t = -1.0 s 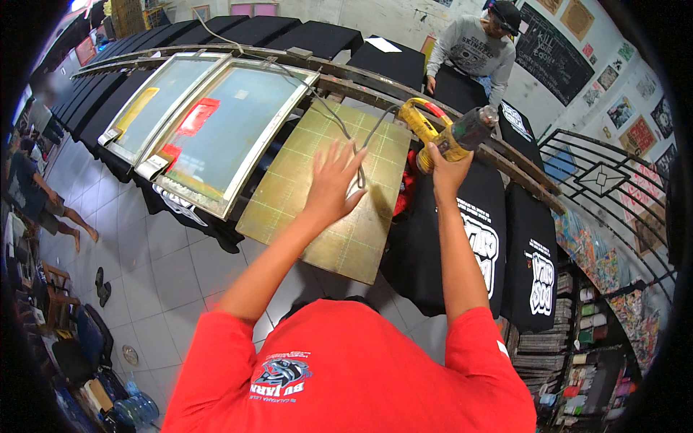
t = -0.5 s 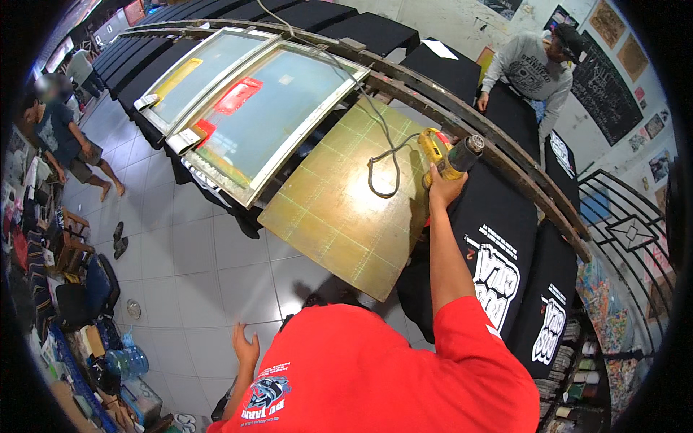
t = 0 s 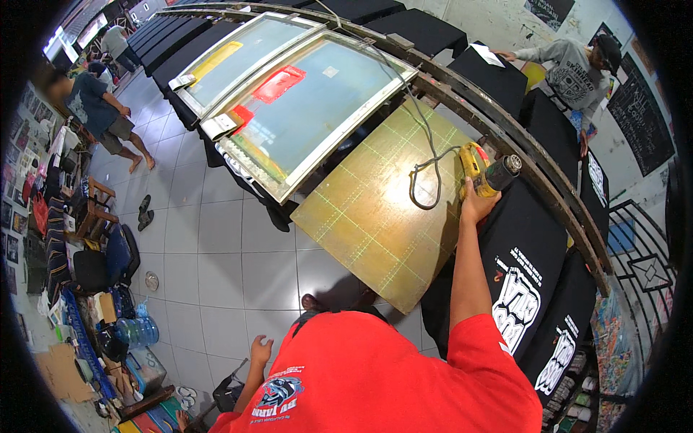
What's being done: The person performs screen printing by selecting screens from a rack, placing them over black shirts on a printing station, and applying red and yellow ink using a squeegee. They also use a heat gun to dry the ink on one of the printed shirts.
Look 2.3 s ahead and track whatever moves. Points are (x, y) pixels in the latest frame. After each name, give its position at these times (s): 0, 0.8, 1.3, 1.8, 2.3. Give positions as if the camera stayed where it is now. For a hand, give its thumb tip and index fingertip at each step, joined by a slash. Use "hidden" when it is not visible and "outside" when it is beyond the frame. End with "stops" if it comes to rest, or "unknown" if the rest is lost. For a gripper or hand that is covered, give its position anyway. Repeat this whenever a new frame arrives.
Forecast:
printing screen with red ink: (309, 108) (309, 108) (308, 113) (307, 112) (276, 116)
left hand: (272, 340)/(264, 336) (176, 183)/(181, 183) (213, 122)/(211, 122) (212, 115)/(216, 116) (181, 117)/(188, 120)
right hand: (468, 180)/(495, 184) (318, 185)/(337, 184) (326, 177)/(335, 179) (335, 182)/(340, 190) (299, 193)/(307, 202)

